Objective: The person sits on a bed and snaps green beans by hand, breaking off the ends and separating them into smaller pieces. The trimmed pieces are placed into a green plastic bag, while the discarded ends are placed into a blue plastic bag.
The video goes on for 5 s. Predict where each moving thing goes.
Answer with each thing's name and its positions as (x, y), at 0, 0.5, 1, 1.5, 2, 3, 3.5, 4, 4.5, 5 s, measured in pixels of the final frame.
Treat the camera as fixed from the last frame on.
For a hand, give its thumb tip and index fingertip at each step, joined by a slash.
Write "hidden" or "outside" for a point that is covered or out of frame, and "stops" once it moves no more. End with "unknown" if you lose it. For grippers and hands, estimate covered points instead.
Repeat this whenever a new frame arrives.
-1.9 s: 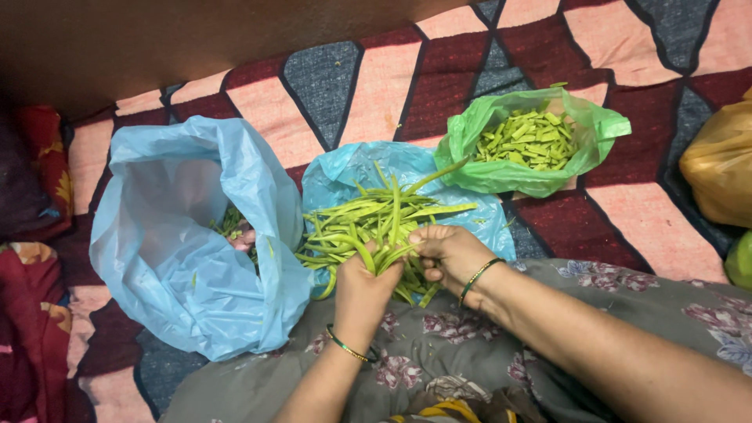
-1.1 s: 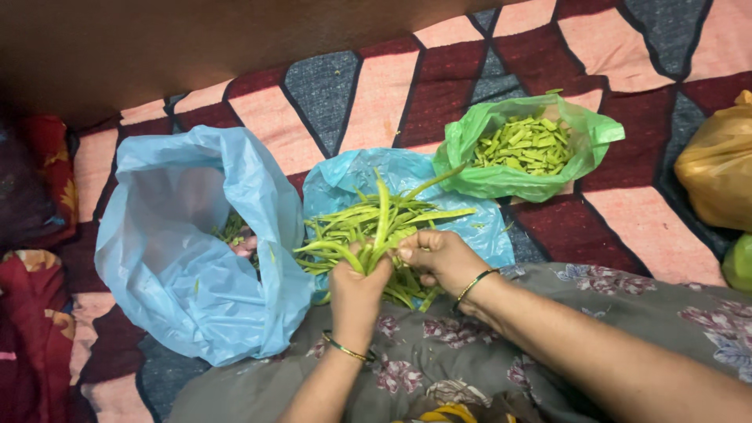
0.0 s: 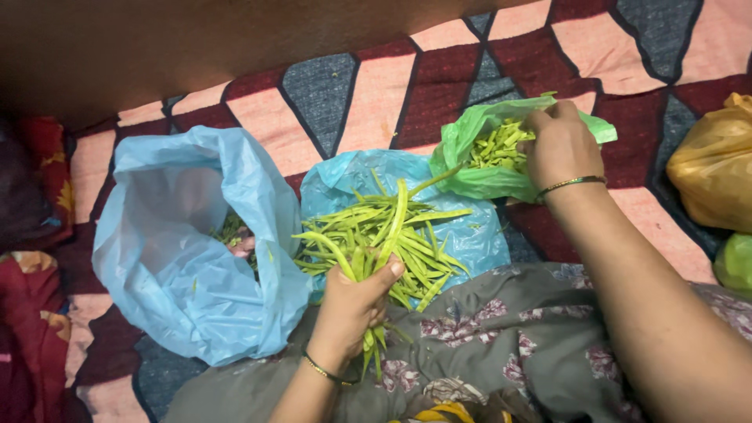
bunch of green beans: (365, 277) (362, 277) (366, 267) (360, 274) (365, 262) (376, 267) (380, 266) (376, 265) (390, 273) (382, 267)
left hand: (396, 266)/(392, 268) (393, 266)/(388, 268) (391, 262)/(390, 260) (389, 274)/(384, 271) (391, 262)/(389, 263) (399, 268)/(396, 260) (404, 273)/(404, 268) (398, 265)/(393, 261) (410, 275)/(411, 269) (404, 267)/(399, 258)
right hand: (521, 144)/(526, 126) (427, 215)/(403, 189) (432, 228)/(431, 224) (483, 151)/(474, 160) (418, 230)/(418, 229) (416, 242)/(419, 235) (420, 236)/(413, 240) (415, 254)/(415, 249) (429, 230)/(420, 226) (413, 266)/(409, 255)

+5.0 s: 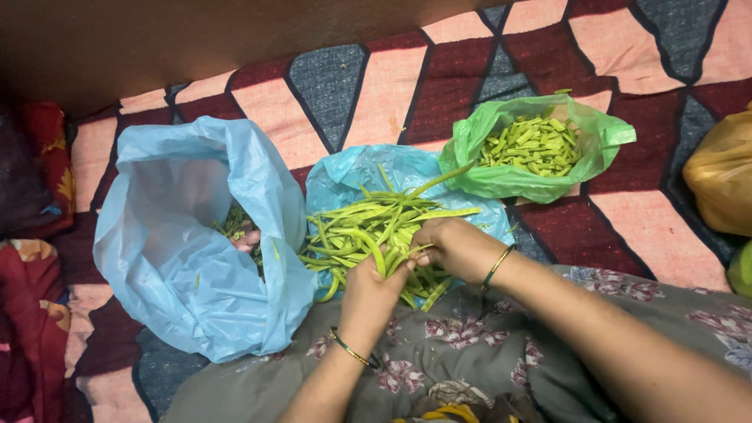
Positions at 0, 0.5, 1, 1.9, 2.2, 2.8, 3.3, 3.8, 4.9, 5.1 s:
bunch of green beans: (387, 262) (400, 270) (360, 306) (296, 296) (274, 272) (357, 279) (363, 280) (364, 268) (380, 263) (406, 270)
left hand: (410, 262)/(405, 253) (428, 276)/(429, 282) (388, 284)/(395, 286) (265, 242)/(290, 240) (311, 251)/(313, 240) (387, 285)/(385, 270) (401, 281)/(403, 281) (396, 266)/(395, 268) (405, 269)/(405, 263) (414, 292)/(419, 276)
right hand: (418, 261)/(414, 250) (528, 131)/(529, 121) (507, 159)/(513, 140) (388, 323)/(380, 300) (431, 261)/(438, 254) (440, 249)/(450, 246) (498, 154)/(492, 157) (422, 254)/(419, 248) (428, 250)/(429, 243) (431, 225)/(426, 221)

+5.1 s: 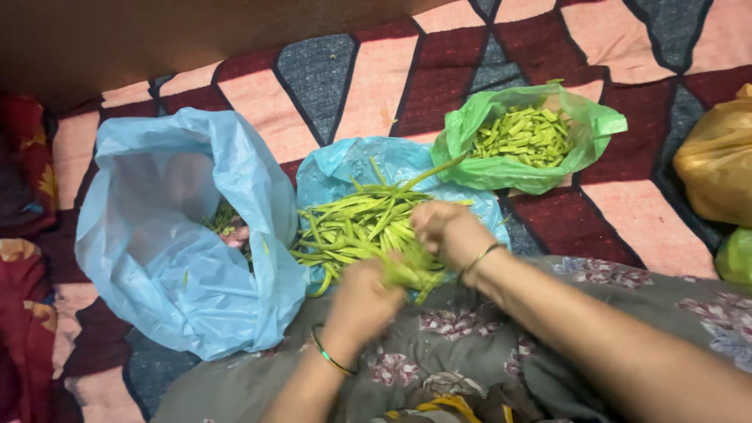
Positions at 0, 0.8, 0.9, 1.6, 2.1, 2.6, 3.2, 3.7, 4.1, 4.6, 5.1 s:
bunch of green beans: (399, 268) (394, 262) (394, 263) (108, 290) (366, 299) (371, 292) (372, 298) (379, 334) (385, 299) (384, 294) (387, 271)
left hand: (407, 289)/(412, 273) (392, 275)/(386, 265) (391, 271)/(387, 261) (148, 268)/(124, 239) (397, 274)/(393, 263) (401, 265)/(397, 275) (396, 267)/(400, 280) (413, 262)/(416, 278) (410, 267)/(420, 280) (410, 267)/(418, 281) (412, 254)/(416, 269)
right hand: (424, 222)/(419, 218) (413, 246)/(409, 243) (418, 241)/(408, 239) (528, 128)/(527, 105) (433, 206)/(417, 186) (410, 236)/(410, 229) (462, 205)/(464, 207) (356, 271)/(335, 224) (423, 247)/(415, 229) (413, 251)/(421, 244) (417, 231)/(429, 228)

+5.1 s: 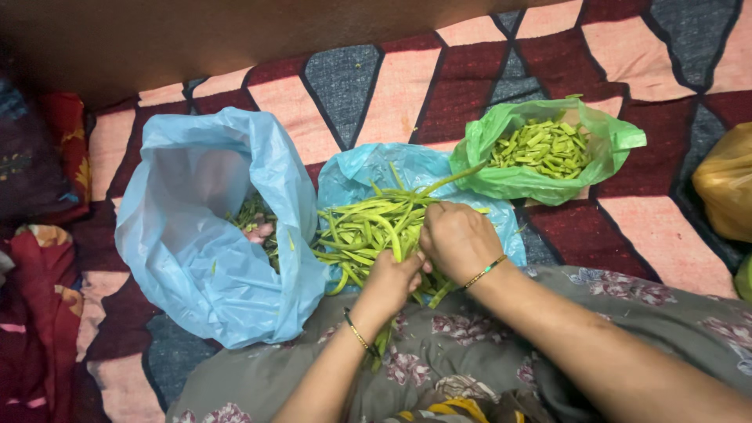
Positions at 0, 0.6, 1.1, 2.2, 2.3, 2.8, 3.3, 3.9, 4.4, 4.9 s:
bunch of green beans: (398, 268) (397, 254) (406, 266) (403, 267) (403, 268) (405, 267) (413, 269) (415, 332) (418, 323) (412, 304)
left hand: (423, 252)/(426, 267) (405, 258)/(406, 262) (421, 273)/(425, 286) (397, 282)/(397, 281) (397, 281)/(398, 281) (395, 283)/(397, 282) (400, 280)/(401, 281) (454, 287)/(458, 295) (449, 311)/(473, 307) (451, 273)/(449, 281)
right hand: (430, 230)/(442, 227) (421, 236)/(413, 233) (465, 180)/(469, 182) (440, 237)/(439, 233) (438, 238)/(438, 233) (430, 243)/(429, 234) (449, 219)/(449, 214) (205, 225)/(203, 210) (427, 216)/(431, 206) (451, 264)/(452, 253)

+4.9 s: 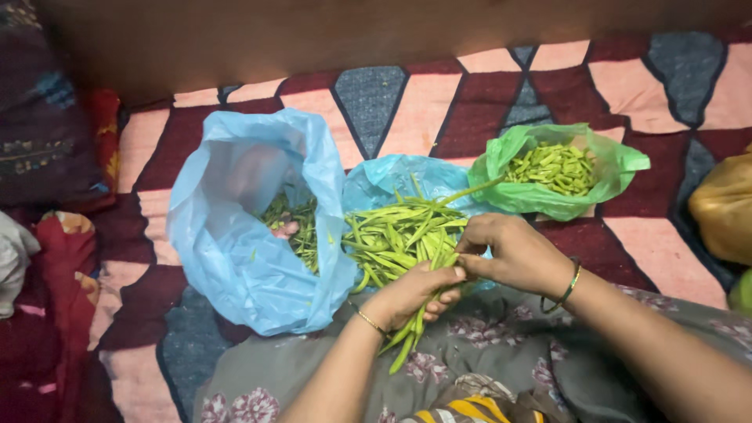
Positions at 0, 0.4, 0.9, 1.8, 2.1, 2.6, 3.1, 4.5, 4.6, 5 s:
bunch of green beans: (424, 300) (428, 254) (438, 266) (411, 287) (413, 291) (420, 265) (423, 264) (406, 288) (407, 288) (413, 284)
left hand: (461, 273)/(458, 280) (445, 257)/(439, 276) (438, 274)/(437, 265) (432, 256)/(433, 267) (440, 272)/(439, 286) (435, 266)/(427, 280) (432, 268)/(424, 266) (429, 237)/(427, 247) (427, 238)/(428, 244) (429, 246)/(435, 244)
right hand: (463, 262)/(464, 252) (455, 256)/(455, 242) (452, 265)/(454, 255) (480, 212)/(465, 218) (445, 250)/(431, 246) (443, 263)/(441, 251) (443, 256)/(441, 261) (494, 289)/(480, 281) (493, 288)/(481, 281) (504, 245)/(503, 247)

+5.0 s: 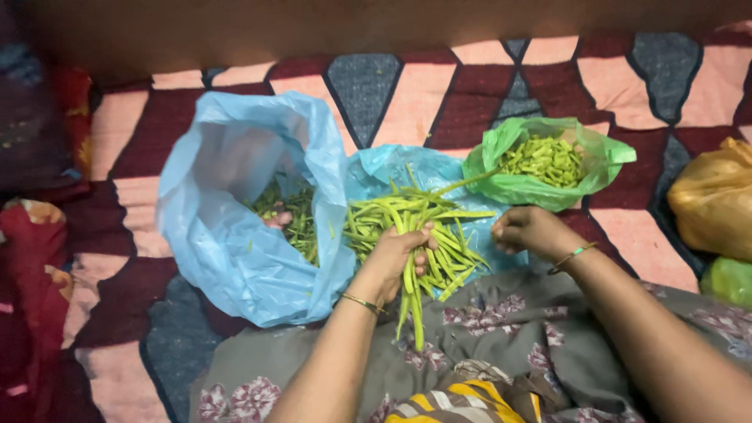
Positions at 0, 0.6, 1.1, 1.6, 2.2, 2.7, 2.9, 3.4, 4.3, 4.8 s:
bunch of green beans: (410, 270) (423, 289) (426, 300) (460, 349) outside outside (493, 414) (476, 370) (451, 323) (449, 311)
left hand: (426, 233)/(432, 230) (444, 243)/(447, 242) (459, 264)/(461, 260) (478, 358)/(466, 349) outside outside outside (508, 389)/(502, 391) (484, 332)/(481, 339) (476, 318)/(476, 326)
right hand: (497, 234)/(496, 236) (316, 196)/(290, 165) (516, 261)/(512, 231) (550, 349)/(547, 339) (632, 265)/(616, 275) outside/(549, 409) (550, 357)/(535, 356) (539, 373)/(519, 372) (521, 262)/(511, 256) (494, 318)/(489, 316)

